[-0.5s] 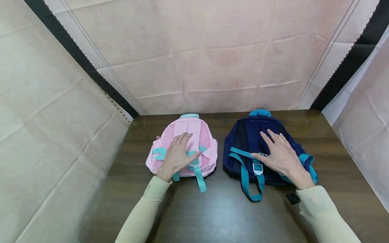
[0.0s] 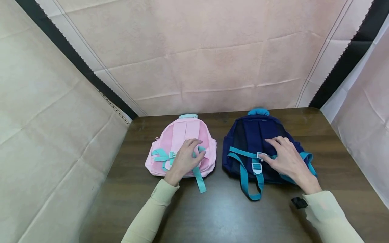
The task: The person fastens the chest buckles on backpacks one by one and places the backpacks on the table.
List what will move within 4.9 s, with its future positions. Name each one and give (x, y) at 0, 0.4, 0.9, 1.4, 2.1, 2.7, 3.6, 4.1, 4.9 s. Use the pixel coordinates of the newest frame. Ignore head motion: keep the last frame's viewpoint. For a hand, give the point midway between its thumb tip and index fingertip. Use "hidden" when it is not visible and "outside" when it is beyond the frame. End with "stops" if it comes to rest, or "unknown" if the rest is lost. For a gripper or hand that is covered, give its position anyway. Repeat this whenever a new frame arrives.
left hand: (202, 147) (216, 153) (235, 156) (250, 157) (259, 155) stops
right hand: (262, 148) (269, 155) (269, 158) (265, 158) (264, 158) (265, 158) (268, 156) stops

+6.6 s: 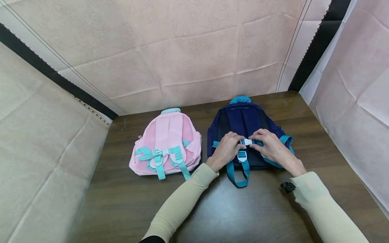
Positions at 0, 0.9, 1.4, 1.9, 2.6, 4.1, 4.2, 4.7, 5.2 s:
left hand: (244, 142) (240, 141) (232, 144) (215, 144) (179, 143) (158, 151) stops
right hand: (250, 142) (248, 144) (241, 141) (223, 143) (207, 142) (167, 151) (166, 151) (167, 149) (168, 147)

